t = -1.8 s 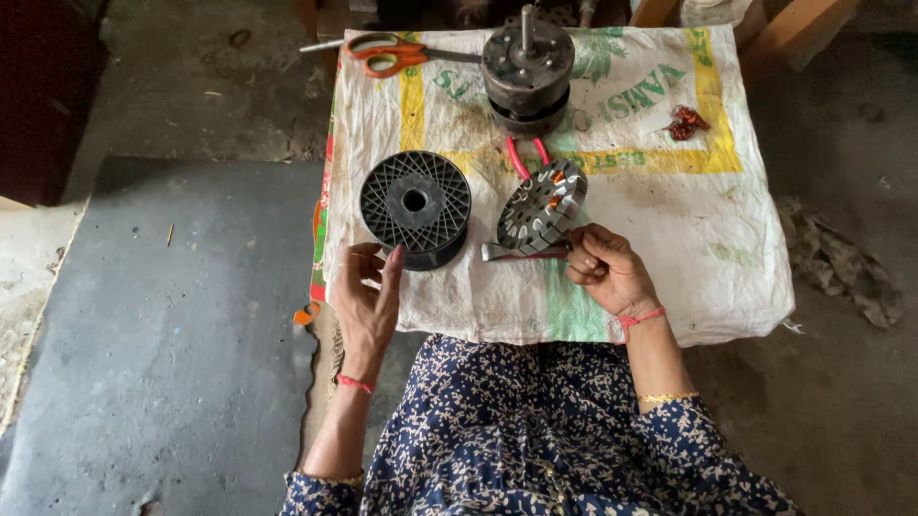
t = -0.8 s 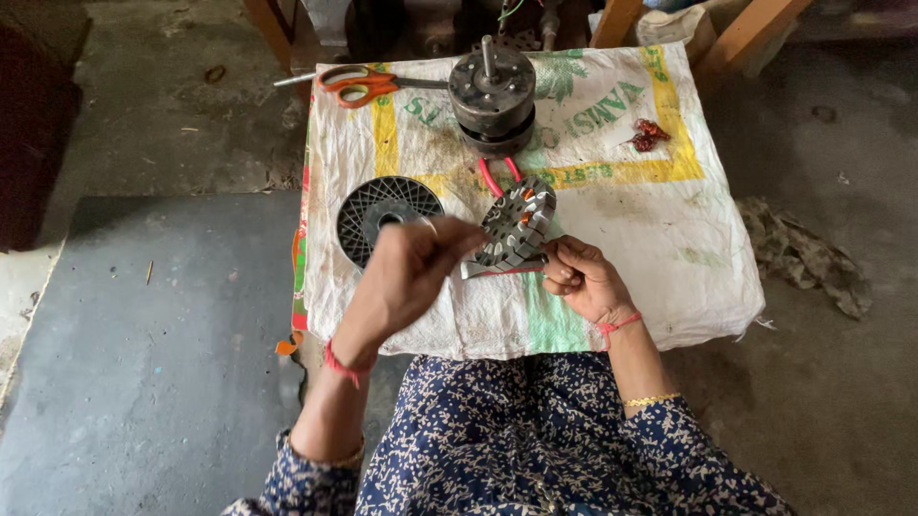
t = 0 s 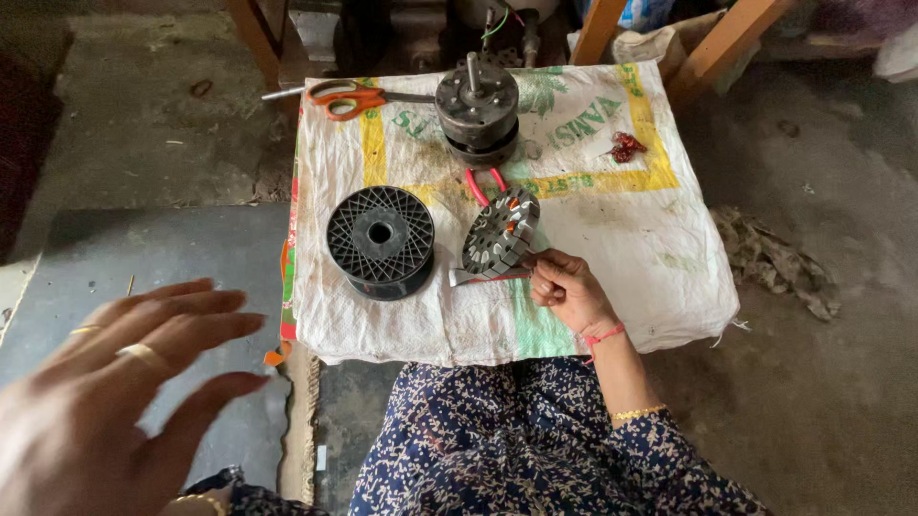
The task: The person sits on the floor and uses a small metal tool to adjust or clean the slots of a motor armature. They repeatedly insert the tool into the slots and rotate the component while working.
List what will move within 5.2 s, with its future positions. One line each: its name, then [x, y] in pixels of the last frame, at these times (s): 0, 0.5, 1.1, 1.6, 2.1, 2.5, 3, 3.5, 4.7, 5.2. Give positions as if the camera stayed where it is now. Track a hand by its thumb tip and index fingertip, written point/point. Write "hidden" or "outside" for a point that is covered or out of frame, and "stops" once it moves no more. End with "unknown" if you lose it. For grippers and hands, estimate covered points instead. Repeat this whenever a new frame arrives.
thin copper wire strand: hidden hidden hidden [531, 233] [523, 231] [534, 225] [536, 215] [545, 249] [524, 235] [529, 244]
left hand: [276, 379]/[275, 318] [541, 288]/[558, 267] [554, 271]/[558, 263] [525, 205]/[530, 212] [528, 206]/[527, 218] [497, 201]/[501, 207] [500, 203]/[503, 209] [489, 203]/[488, 198] [527, 214]/[529, 216] [496, 201]/[496, 208]
right hand: [546, 265]/[529, 264] [583, 293]/[572, 287] [545, 271]/[534, 250] [536, 250]/[534, 240] [536, 249]/[534, 246] [551, 242]/[553, 248] [561, 227]/[569, 240] [580, 273]/[590, 277] [534, 256]/[529, 241] [554, 256]/[552, 259]

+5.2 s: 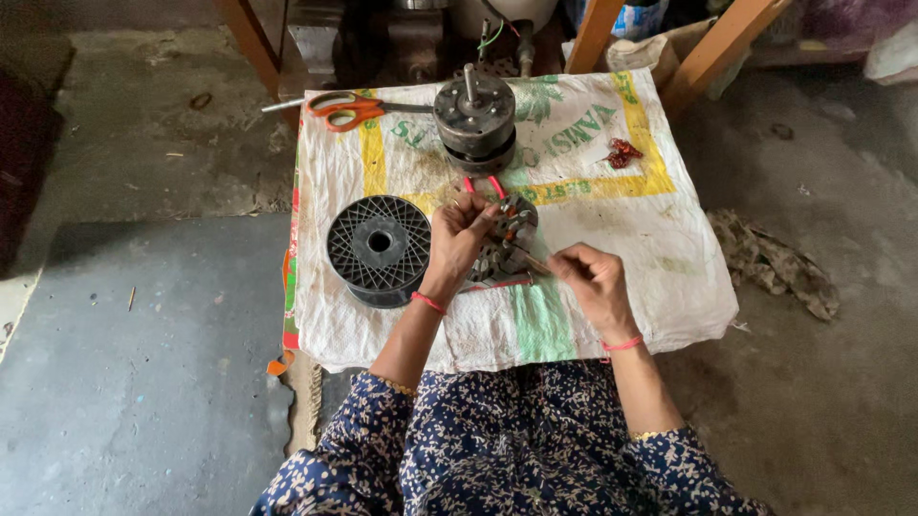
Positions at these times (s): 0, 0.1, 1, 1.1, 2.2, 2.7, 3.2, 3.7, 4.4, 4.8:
thin copper wire strand: [526, 251] [543, 230] hidden hidden hidden [519, 245] [520, 243] [533, 239] [557, 268] [570, 285]
left hand: [493, 209]/[493, 216] [501, 210]/[502, 217] [530, 242]/[535, 231] [553, 296]/[571, 266] [549, 260]/[554, 262] [507, 210]/[512, 219] [505, 203]/[507, 212] [501, 215]/[506, 217] [511, 248]/[513, 230] [538, 303]/[546, 283]
right hand: [551, 263]/[549, 265] [567, 252]/[566, 258] [580, 303]/[594, 308] [586, 311]/[598, 315] [532, 268]/[538, 266] [529, 263]/[525, 257] [529, 265]/[524, 257] [558, 255]/[565, 257] [601, 290]/[612, 292] [603, 304]/[610, 298]

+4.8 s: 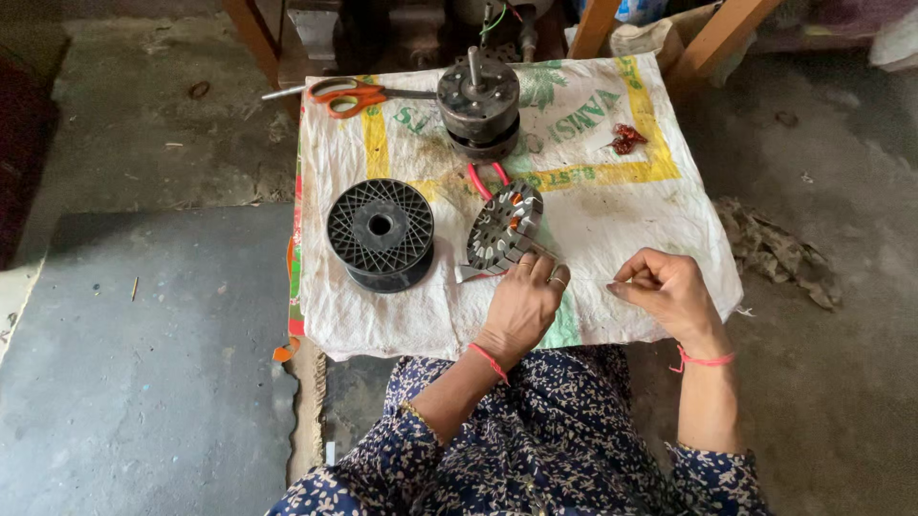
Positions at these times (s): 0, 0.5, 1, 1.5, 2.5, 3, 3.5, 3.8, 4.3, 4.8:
thin copper wire strand: [581, 272] [558, 253] [533, 233] [547, 226] hidden hidden hidden hidden [542, 227] [557, 229]
left hand: [549, 290]/[557, 270] [560, 265]/[560, 267] [530, 207]/[525, 209] [514, 200]/[505, 200] [578, 270]/[600, 238] [569, 267]/[566, 271] [550, 254]/[550, 255] [526, 203]/[522, 209] [504, 199]/[497, 205] [508, 203]/[505, 208]
right hand: [615, 292]/[622, 286] [546, 269]/[545, 255] [544, 251]/[545, 244] [573, 241]/[580, 253] [627, 286]/[637, 290] [572, 272]/[572, 252] [545, 266]/[542, 252] [541, 262]/[539, 244] [570, 247]/[577, 251] [586, 245]/[595, 254]

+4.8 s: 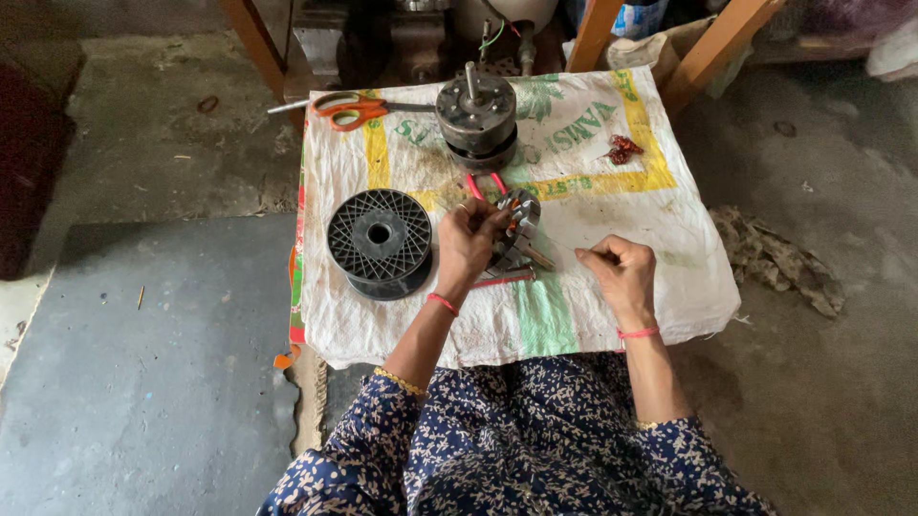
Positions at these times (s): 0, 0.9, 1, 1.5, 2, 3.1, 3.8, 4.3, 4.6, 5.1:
thin copper wire strand: [551, 238] [580, 260] [583, 263] [597, 274] [591, 246] [595, 238] stops
left hand: [502, 213]/[499, 218] [567, 317]/[586, 278] [563, 320]/[582, 283] [528, 367]/[539, 344] [524, 293]/[500, 236] [464, 446]/[456, 401] [352, 302]/[314, 270] [373, 185]/[335, 136] [512, 277]/[519, 196] [333, 405]/[324, 412]
right hand: [579, 253]/[588, 262] [616, 304]/[623, 308] [624, 311]/[628, 315] [660, 308]/[660, 309] [647, 262]/[658, 263] [647, 254]/[655, 263] [650, 248]/[658, 258] stops

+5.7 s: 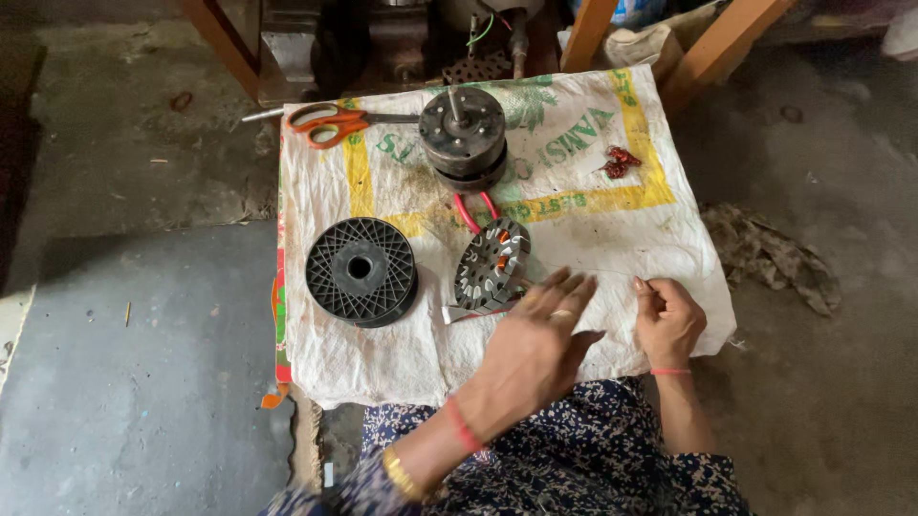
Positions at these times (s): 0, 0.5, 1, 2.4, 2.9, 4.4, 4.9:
thin copper wire strand: [585, 272] [594, 279] hidden hidden hidden [547, 289] hidden
left hand: [579, 332]/[581, 273] [563, 335]/[576, 320] [580, 421]/[606, 411] [527, 299]/[529, 297] [498, 260]/[497, 261] [477, 244]/[473, 240] [554, 348]/[564, 334]
right hand: [639, 282]/[649, 289] [648, 292]/[655, 275] [523, 302]/[518, 305] [532, 302]/[528, 290] [531, 305]/[523, 289] [590, 313]/[600, 323] [599, 362]/[598, 358]

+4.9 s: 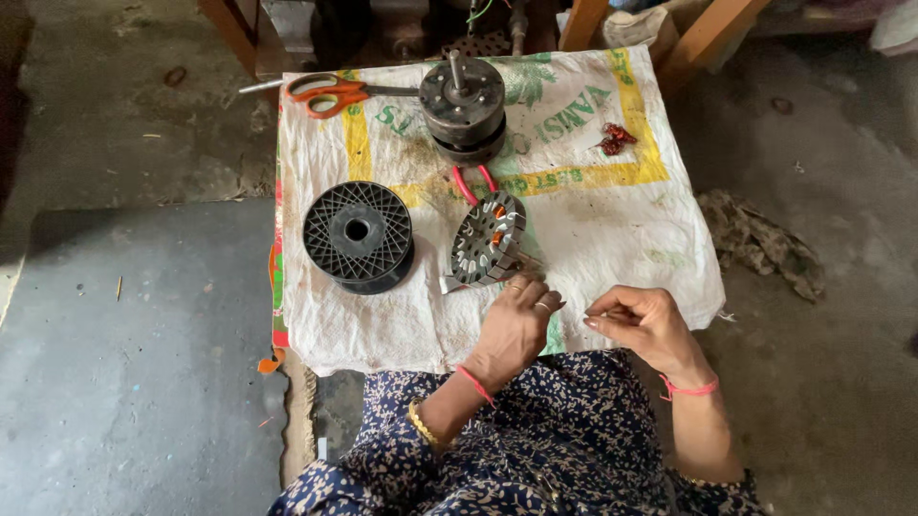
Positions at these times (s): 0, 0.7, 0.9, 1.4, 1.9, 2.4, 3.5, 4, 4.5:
thin copper wire strand: hidden hidden hidden [507, 252] [538, 245] hidden [510, 253] [501, 243] [545, 243]
left hand: [549, 310]/[559, 296] [505, 240]/[516, 241] [498, 211]/[509, 224] [488, 208]/[495, 218] [491, 222]/[493, 226] [516, 260]/[518, 240] [491, 218]/[500, 227] [468, 207]/[475, 213] [486, 217]/[482, 212]
right hand: [592, 324]/[591, 321] [524, 269]/[518, 257] [518, 268]/[514, 260] [526, 273]/[524, 266] [568, 262]/[577, 272] [601, 312]/[612, 322] [523, 266]/[520, 259] [533, 268]/[532, 268] [580, 256]/[591, 273]

